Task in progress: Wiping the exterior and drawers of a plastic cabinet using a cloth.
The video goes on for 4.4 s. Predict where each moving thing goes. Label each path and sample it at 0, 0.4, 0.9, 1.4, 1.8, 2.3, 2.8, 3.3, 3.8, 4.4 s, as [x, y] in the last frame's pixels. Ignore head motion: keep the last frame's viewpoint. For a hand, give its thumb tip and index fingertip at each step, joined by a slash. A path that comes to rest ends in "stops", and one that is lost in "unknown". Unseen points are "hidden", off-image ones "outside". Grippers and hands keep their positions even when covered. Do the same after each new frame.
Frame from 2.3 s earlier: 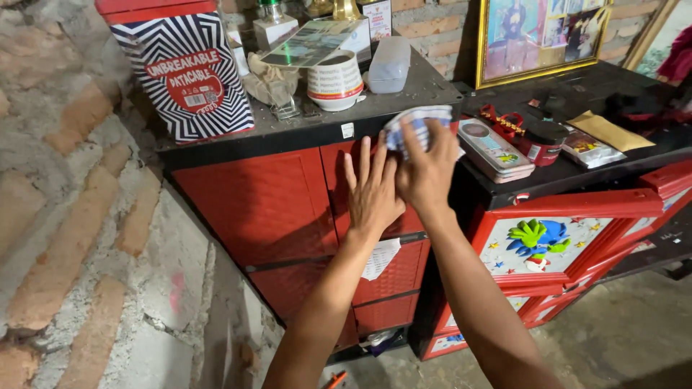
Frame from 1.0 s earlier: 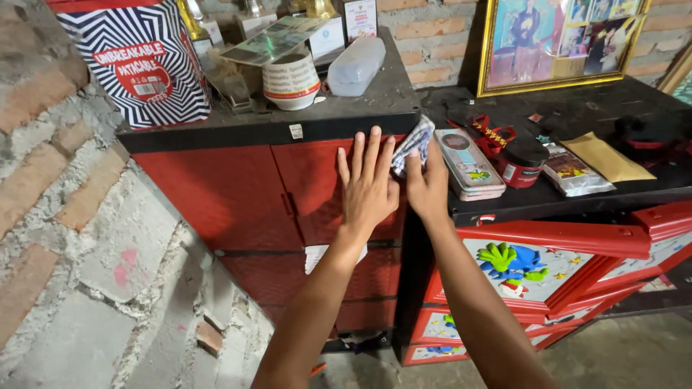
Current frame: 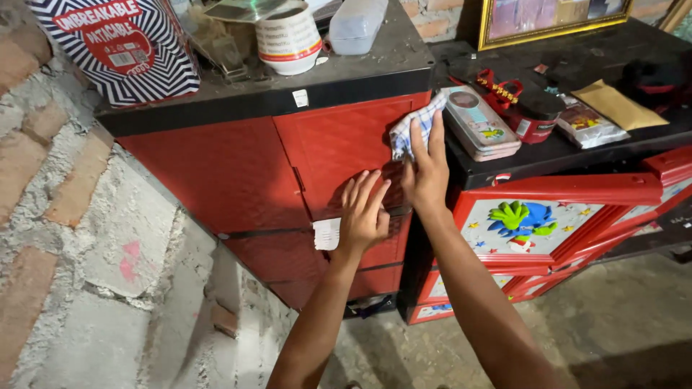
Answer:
blue and white checkered cloth: [415, 128] [410, 187] [407, 195] [368, 222] [379, 221] [384, 219] [357, 227] [402, 212] [348, 226] [401, 212]
left hand: [379, 210]/[386, 180] [377, 219]/[384, 195] [349, 242]/[351, 222] [337, 255]/[340, 234] [339, 257]/[338, 235] [338, 257]/[338, 244] [346, 259]/[344, 248] [342, 259]/[341, 254] stops
right hand: [412, 157]/[414, 122] [413, 207]/[421, 175] [404, 215]/[415, 187] [376, 236]/[369, 216] [378, 234]/[379, 215] [384, 231]/[381, 213] [359, 238]/[363, 219] [401, 227]/[406, 207] [348, 238]/[344, 218] [400, 226]/[401, 205]

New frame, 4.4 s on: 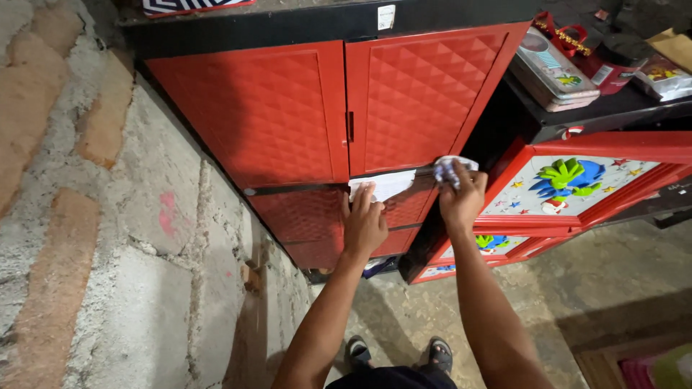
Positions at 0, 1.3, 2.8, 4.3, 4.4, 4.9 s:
blue and white checkered cloth: [452, 170] [427, 175] [357, 173] [330, 129] [331, 123] [290, 183]
left hand: [379, 216]/[380, 210] [379, 214]/[378, 212] [339, 211]/[321, 190] [308, 208]/[290, 178] [310, 208]/[292, 178] [297, 194]/[274, 179]
right hand: [448, 184]/[455, 162] [422, 189]/[425, 167] [363, 186]/[361, 163] [337, 152]/[321, 126] [339, 151]/[321, 120] [314, 208]/[292, 184]

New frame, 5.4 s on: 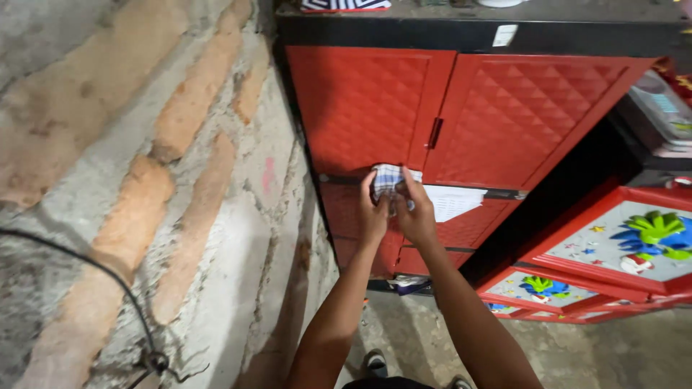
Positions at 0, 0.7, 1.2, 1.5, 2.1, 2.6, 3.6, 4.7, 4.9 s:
blue and white checkered cloth: [391, 183] [486, 198] [555, 206] [638, 193] [681, 177] [649, 171] [660, 153] outside [670, 172]
left hand: [386, 193]/[375, 171] [478, 206]/[476, 183] [536, 213]/[536, 197] [603, 205]/[596, 186] [672, 189]/[677, 165] [629, 184]/[631, 169] [613, 160]/[621, 147] [610, 157]/[617, 156] [617, 160]/[624, 158]
right hand: [398, 196]/[406, 167] [489, 209]/[511, 188] [553, 224]/[587, 198] [634, 211]/[674, 186] [679, 194]/outside [654, 187]/[675, 164] [623, 173]/[677, 141] outside [637, 192]/[674, 167]

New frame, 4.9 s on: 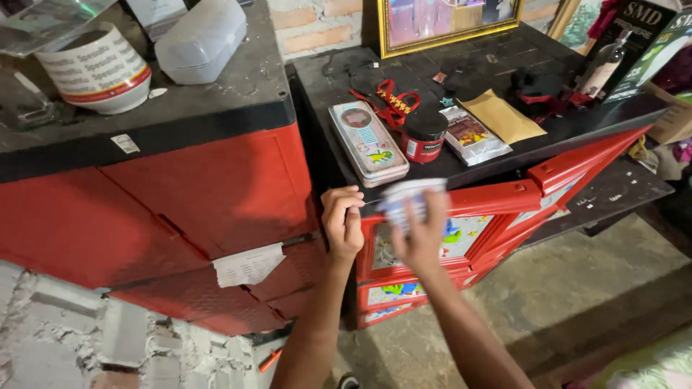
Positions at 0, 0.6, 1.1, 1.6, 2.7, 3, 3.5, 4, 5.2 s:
blue and white checkered cloth: [409, 200] [526, 189] [538, 184] [534, 205] [394, 210] [482, 188] [389, 197] [377, 237] [360, 242]
red cabinet door with blue cartoon figure: [441, 236] [477, 234] [498, 229] [530, 246] [460, 240] [426, 248] [396, 235] stops
left hand: [354, 207]/[358, 205] [456, 245]/[471, 229] [477, 224]/[485, 201] [479, 226]/[481, 204] [377, 227]/[375, 208] [381, 237]/[382, 213] [343, 234]/[338, 217] [358, 249]/[361, 238] [364, 256]/[352, 244]
right hand: [395, 224]/[406, 198] [523, 207]/[530, 186] [549, 203]/[553, 177] [540, 221]/[541, 195] [409, 232]/[399, 202] [479, 208]/[492, 184] [399, 222]/[388, 197] [377, 258]/[375, 233] [366, 258]/[373, 253]

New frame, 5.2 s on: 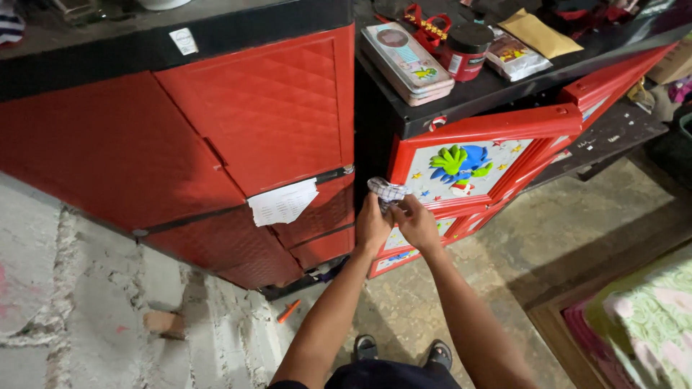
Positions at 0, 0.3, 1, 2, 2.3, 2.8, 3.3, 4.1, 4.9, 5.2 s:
blue and white checkered cloth: [387, 192] [413, 165] [405, 199] [404, 198] [409, 162] [400, 170] [404, 177] [400, 214] [440, 208] [405, 218]
left hand: [391, 207]/[378, 194] [407, 193]/[405, 175] [382, 200]/[383, 185] [381, 202]/[379, 180] [386, 202]/[386, 182] [386, 203]/[380, 185] [384, 203]/[382, 189] [387, 226]/[389, 210] [392, 244]/[389, 219] [398, 242]/[395, 219]
right hand: [394, 208]/[401, 204] [402, 192]/[434, 162] [406, 207]/[417, 190] [406, 208]/[414, 194] [409, 170]/[427, 153] [402, 177]/[415, 160] [403, 185]/[416, 167] [396, 225]/[406, 208] [440, 207]/[452, 200] [405, 222]/[417, 213]

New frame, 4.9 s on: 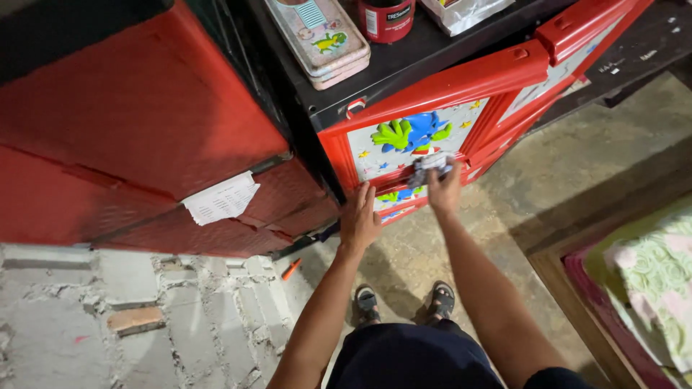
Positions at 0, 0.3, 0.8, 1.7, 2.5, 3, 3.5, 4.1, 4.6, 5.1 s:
blue and white checkered cloth: [430, 168] [392, 182] [446, 170] [459, 165] [474, 156] [485, 152] [476, 135] [486, 164] [553, 103] [496, 97]
red cabinet door with blue cartoon figure: [414, 137] [414, 137] [441, 145] [469, 137] [469, 162] [469, 165] [470, 164] [484, 166] [485, 173] [494, 170]
left hand: [375, 212]/[371, 186] [382, 209]/[377, 185] [405, 204]/[401, 183] [448, 183]/[450, 158] [458, 181]/[458, 164] [458, 182]/[455, 170] [455, 180]/[452, 169] [460, 177]/[458, 169] [466, 176]/[463, 169] [484, 151]/[485, 123]
right hand: [430, 167]/[444, 158] [391, 186]/[404, 176] [449, 169]/[460, 160] [461, 168]/[474, 156] [481, 157]/[492, 149] [491, 151]/[504, 141] [486, 124]/[501, 118] [492, 163]/[501, 156] [563, 105]/[581, 91] [491, 107]/[503, 84]

